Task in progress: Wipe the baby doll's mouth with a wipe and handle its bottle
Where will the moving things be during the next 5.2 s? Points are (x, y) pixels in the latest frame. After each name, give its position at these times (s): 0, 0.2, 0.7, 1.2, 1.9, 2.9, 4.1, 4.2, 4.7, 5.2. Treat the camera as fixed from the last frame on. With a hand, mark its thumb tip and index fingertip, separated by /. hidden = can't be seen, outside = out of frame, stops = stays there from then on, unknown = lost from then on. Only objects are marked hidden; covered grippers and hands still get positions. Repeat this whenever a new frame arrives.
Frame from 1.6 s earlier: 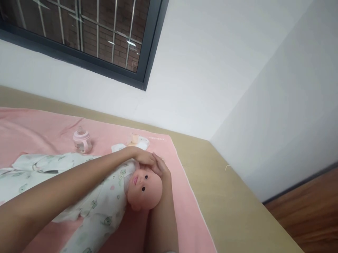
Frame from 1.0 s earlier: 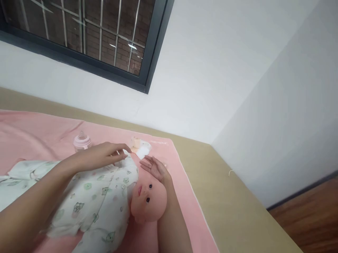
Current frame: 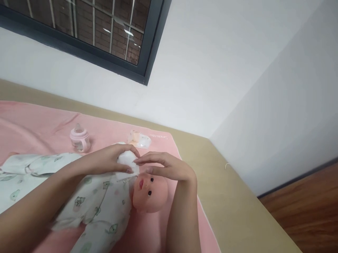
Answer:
white wipe: (127, 165) (128, 168) (134, 181) (134, 179) (137, 174) (140, 178) (134, 179) (134, 178) (137, 174) (138, 174)
left hand: (133, 170)/(138, 158) (132, 174)/(133, 170) (133, 185)/(130, 188) (134, 183)/(130, 188) (136, 175)/(136, 181) (138, 178)/(140, 183) (132, 182)/(131, 186) (133, 180)/(131, 185) (137, 175)/(136, 180) (139, 176)/(139, 180)
right hand: (147, 169)/(134, 164) (158, 164)/(145, 154) (153, 158)/(145, 155) (153, 157)/(147, 154) unknown

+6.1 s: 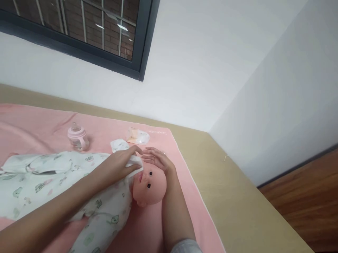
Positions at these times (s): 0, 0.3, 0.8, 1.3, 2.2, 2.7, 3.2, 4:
white wipe: (135, 164) (132, 160) (137, 154) (140, 136) (142, 142) (142, 142) (142, 142) hidden
pink baby bottle: (78, 138) (78, 138) (78, 138) (78, 138) (78, 138) (79, 138) (90, 142) (119, 151)
clear bottle cap: (164, 154) (164, 154) (164, 154) (164, 154) (164, 154) (162, 153) (163, 152) (136, 141)
left hand: (137, 164)/(141, 157) (135, 161)/(135, 149) (122, 146)/(122, 147) (86, 122)/(86, 125) (73, 138)/(68, 123) (82, 141)/(81, 132) unknown
right hand: (152, 151)/(147, 150) (150, 159)/(141, 157) (146, 149)/(142, 153) (145, 145)/(143, 138) (167, 146)/(166, 142) (162, 150)/(162, 148) (159, 154)/(163, 146) (128, 152)/(140, 122)

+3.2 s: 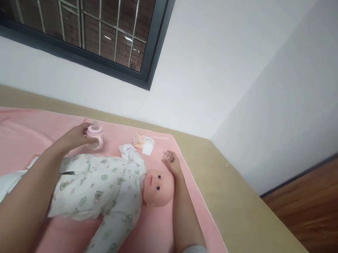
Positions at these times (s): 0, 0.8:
pink baby bottle: (105, 146) (137, 156)
clear bottle cap: (168, 157) (154, 147)
right hand: (164, 159)/(167, 151) (147, 156)/(154, 130)

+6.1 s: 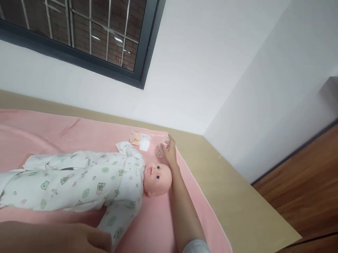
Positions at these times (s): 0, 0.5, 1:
pink baby bottle: (162, 149) (163, 149) (163, 139)
clear bottle cap: (167, 142) (168, 143) (171, 132)
right hand: (163, 145)/(169, 135) (164, 147)/(169, 138) (164, 137)/(175, 126)

